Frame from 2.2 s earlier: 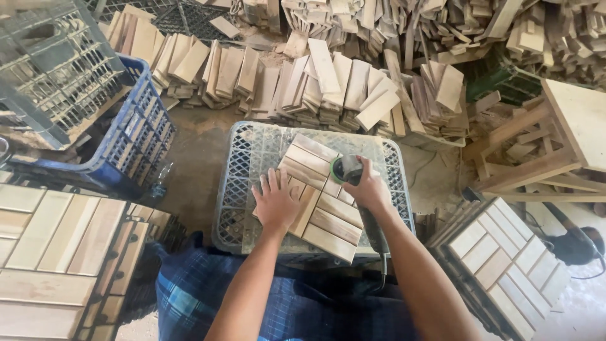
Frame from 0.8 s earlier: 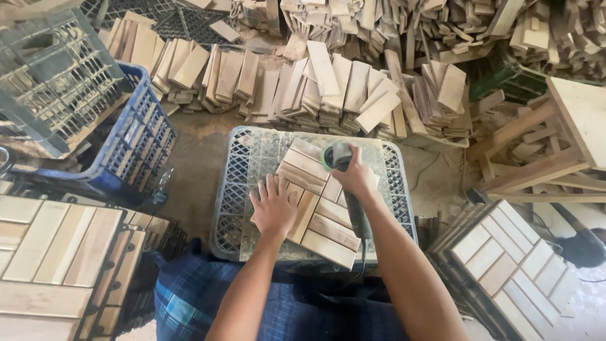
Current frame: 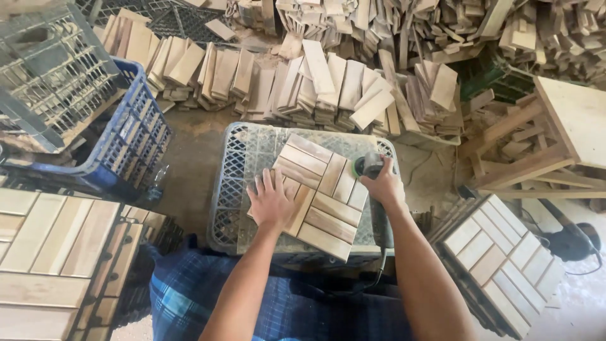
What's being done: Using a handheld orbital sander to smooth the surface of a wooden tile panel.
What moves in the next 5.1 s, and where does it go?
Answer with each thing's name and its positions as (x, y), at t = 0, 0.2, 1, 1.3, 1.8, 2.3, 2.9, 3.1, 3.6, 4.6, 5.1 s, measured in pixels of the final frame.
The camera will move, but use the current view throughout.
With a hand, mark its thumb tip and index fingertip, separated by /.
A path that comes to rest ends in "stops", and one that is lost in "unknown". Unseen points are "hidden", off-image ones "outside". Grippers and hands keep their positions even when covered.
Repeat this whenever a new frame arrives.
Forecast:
grey handheld sander with green disc: (376, 188) (366, 195) (368, 200) (361, 194) (353, 174) (359, 177) (351, 203) (366, 201) (371, 202) (355, 179) (344, 179)
left hand: (291, 190)/(277, 172) (289, 191)/(276, 171) (281, 180)/(274, 165) (281, 175)/(273, 164) (289, 178)/(274, 161) (299, 183)/(296, 167) (291, 188)/(289, 171) stops
right hand: (361, 178)/(383, 158) (349, 187)/(369, 164) (351, 193)/(371, 170) (345, 187)/(364, 163) (336, 168)/(355, 145) (342, 170)/(362, 148) (334, 199)/(350, 173) (350, 196)/(369, 172) (355, 197)/(374, 175) (339, 172)/(358, 149) (327, 174)/(344, 148)

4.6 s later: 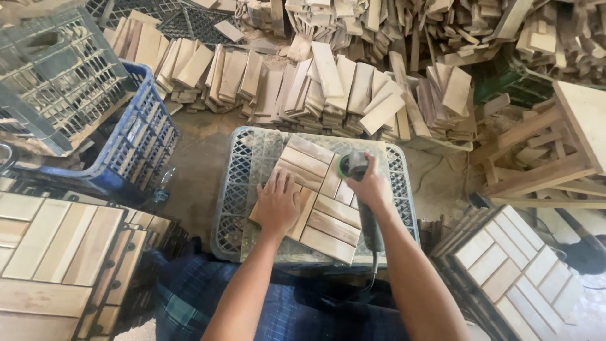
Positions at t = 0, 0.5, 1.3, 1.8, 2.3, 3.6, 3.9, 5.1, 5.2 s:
grey handheld sander with green disc: (363, 187) (352, 187) (362, 179) (345, 165) (337, 184) (373, 202) (353, 209) (367, 188) (360, 185)
right hand: (346, 180)/(366, 156) (334, 181)/(352, 155) (347, 171)/(367, 150) (328, 162)/(347, 139) (318, 180)/(332, 154) (356, 195)/(376, 172) (336, 204)/(354, 176) (349, 182)/(369, 159) (342, 180)/(362, 156)

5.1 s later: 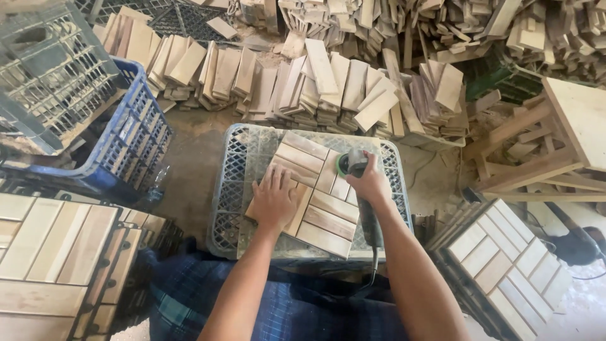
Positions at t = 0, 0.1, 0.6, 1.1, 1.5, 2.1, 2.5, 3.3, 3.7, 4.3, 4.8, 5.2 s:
grey handheld sander with green disc: (363, 184) (356, 181) (339, 162) (357, 183) (366, 210) (357, 209) (363, 206) (350, 211) (351, 219) (361, 199) (360, 190) (356, 184)
left hand: (293, 192)/(289, 173) (293, 192)/(289, 173) (294, 191)/(289, 173) (294, 190)/(289, 172) (294, 188)/(271, 167) (300, 191)/(276, 173) (297, 191)/(274, 182) (287, 196)/(273, 176) (289, 193)/(281, 174) stops
right hand: (345, 177)/(365, 155) (338, 177)/(357, 152) (320, 159)/(338, 137) (340, 177)/(358, 151) (347, 202)/(366, 177) (344, 199)/(360, 174) (345, 200)/(361, 175) (332, 207)/(348, 179) (334, 213)/(351, 185) (343, 190)/(361, 166) (341, 182)/(362, 158) (337, 178)/(358, 155)

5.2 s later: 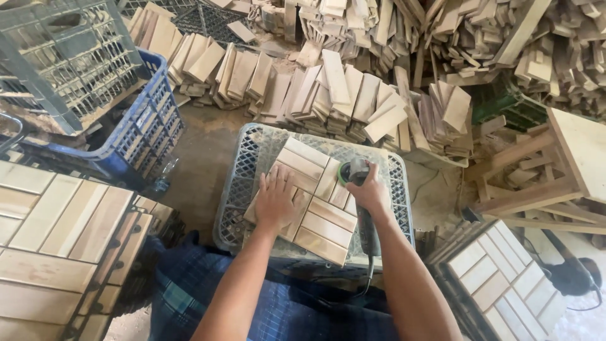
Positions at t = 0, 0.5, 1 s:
grey handheld sander with green disc: (363, 192) (361, 189) (351, 183)
right hand: (345, 185)/(366, 165) (345, 183)/(365, 160) (337, 176)/(355, 155)

